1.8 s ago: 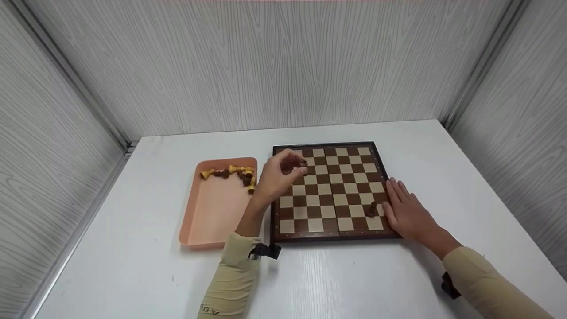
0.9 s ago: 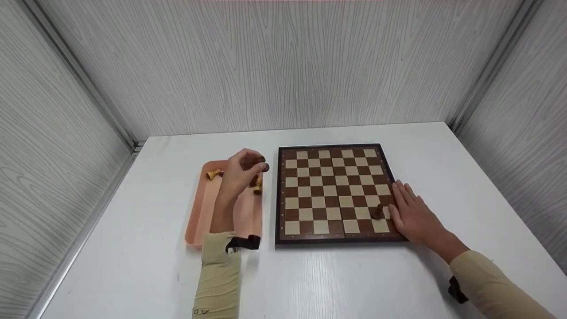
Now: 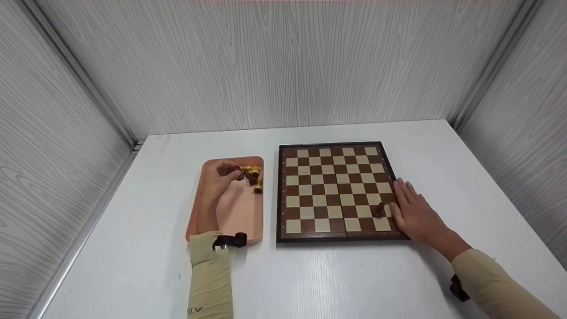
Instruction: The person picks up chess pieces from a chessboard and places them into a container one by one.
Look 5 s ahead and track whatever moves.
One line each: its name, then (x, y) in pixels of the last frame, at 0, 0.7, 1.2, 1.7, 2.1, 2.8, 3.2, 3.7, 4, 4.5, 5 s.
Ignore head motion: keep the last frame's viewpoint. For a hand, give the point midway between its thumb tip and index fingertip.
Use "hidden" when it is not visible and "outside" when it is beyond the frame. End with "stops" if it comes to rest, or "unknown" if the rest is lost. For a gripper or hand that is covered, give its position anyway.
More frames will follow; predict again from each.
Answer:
left hand: (234, 165) (239, 157) (256, 155) (275, 159) (286, 163) (313, 174) (332, 183) (350, 187) (359, 188) (370, 195) (381, 201)

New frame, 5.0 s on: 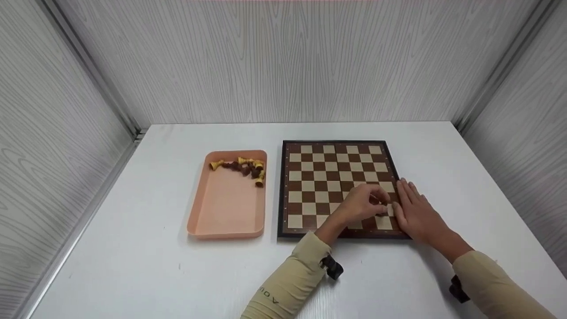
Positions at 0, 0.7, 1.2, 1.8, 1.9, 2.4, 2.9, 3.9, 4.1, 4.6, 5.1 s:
dark brown chess piece: (381, 208) (380, 208) (380, 207) (385, 202) (384, 200) (379, 195) (363, 189) (319, 173) (311, 174) (285, 171) (265, 169)
left hand: (383, 200) (382, 201) (383, 198) (386, 196) (385, 196) (380, 190) (364, 183) (318, 167) (309, 166) (284, 164) (264, 160)

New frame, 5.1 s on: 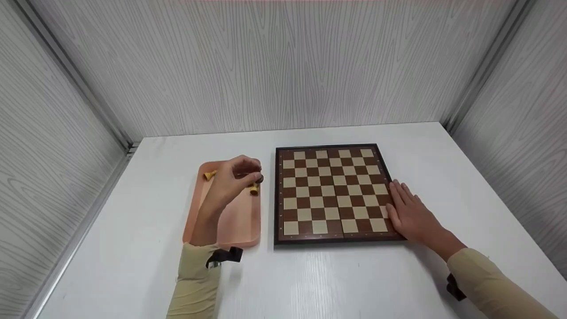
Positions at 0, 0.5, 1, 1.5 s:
dark brown chess piece: (259, 177) (243, 180) (239, 184) (242, 196)
left hand: (257, 168) (242, 169) (234, 175) (229, 178)

